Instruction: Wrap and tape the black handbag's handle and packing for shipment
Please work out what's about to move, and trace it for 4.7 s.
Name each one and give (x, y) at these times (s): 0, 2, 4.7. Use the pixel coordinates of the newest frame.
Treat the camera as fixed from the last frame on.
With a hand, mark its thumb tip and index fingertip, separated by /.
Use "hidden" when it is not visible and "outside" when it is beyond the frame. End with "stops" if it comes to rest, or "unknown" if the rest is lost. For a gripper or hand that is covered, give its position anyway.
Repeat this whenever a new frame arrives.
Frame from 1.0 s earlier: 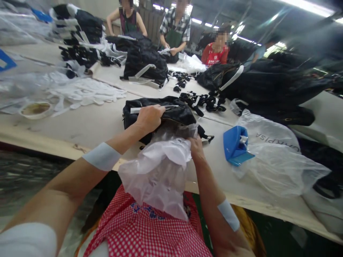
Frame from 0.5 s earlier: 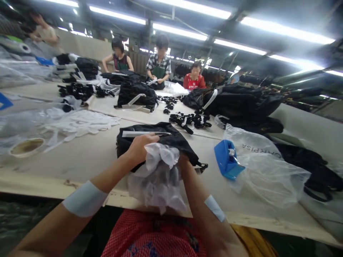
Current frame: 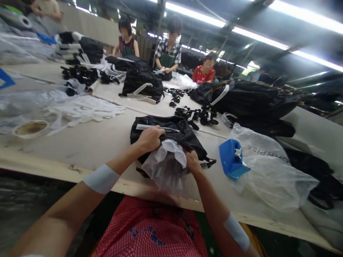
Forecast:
left hand: (158, 138)/(165, 138) (157, 130)/(166, 128) (138, 162)/(136, 156)
right hand: (181, 156)/(178, 142) (178, 160)/(167, 157) unknown

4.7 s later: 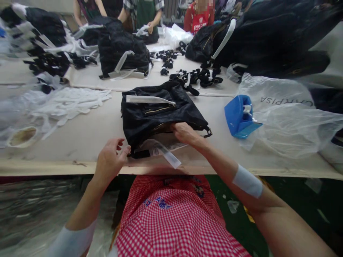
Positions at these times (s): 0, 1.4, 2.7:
black handbag: (161, 116) (161, 119) (178, 117)
left hand: (132, 147)/(130, 141) (131, 149)/(134, 145) (200, 129)/(202, 129)

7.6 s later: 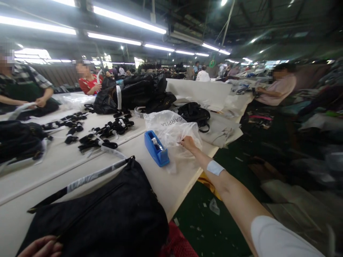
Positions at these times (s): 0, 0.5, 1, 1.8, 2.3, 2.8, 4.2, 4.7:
black handbag: hidden hidden hidden (107, 254) (89, 246) (72, 227) (14, 235) (18, 239)
small white wrapping piece: hidden hidden hidden outside outside (81, 249) outside outside
right hand: (177, 141)/(178, 141) (188, 147)/(186, 147) (180, 147)/(180, 146) outside outside (76, 253)/(79, 239) outside outside

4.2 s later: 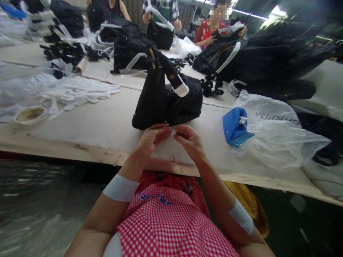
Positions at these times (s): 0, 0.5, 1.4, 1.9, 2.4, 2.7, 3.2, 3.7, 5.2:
small white wrapping piece: (173, 133) (166, 138) (164, 138) (165, 138) (166, 136) (168, 136) (168, 136) (168, 133) (169, 133)
left hand: (167, 128)/(165, 126) (166, 130)/(166, 129) (168, 132)/(164, 130) (166, 132)/(162, 131) (166, 135)/(162, 132) (168, 134)/(164, 133) (168, 133)/(165, 132) (166, 132)/(164, 134) (169, 131)/(168, 134)
right hand: (173, 136)/(176, 130) (168, 139)/(173, 136) (167, 134)/(171, 132) (163, 120)/(168, 125) (163, 122)/(167, 125) (163, 123)/(168, 126) (166, 123)/(168, 127) (164, 135)/(169, 134) (170, 129)/(175, 133)

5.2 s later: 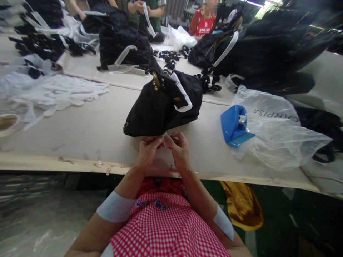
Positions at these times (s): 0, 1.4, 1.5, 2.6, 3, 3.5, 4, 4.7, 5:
right hand: (166, 136)/(171, 139) (165, 137)/(162, 138) (165, 137)/(161, 137) (159, 129)/(161, 131) (162, 130)/(161, 135) (162, 134)/(162, 139) (162, 133)/(163, 138) (162, 136)/(160, 138) (161, 136)/(159, 139)

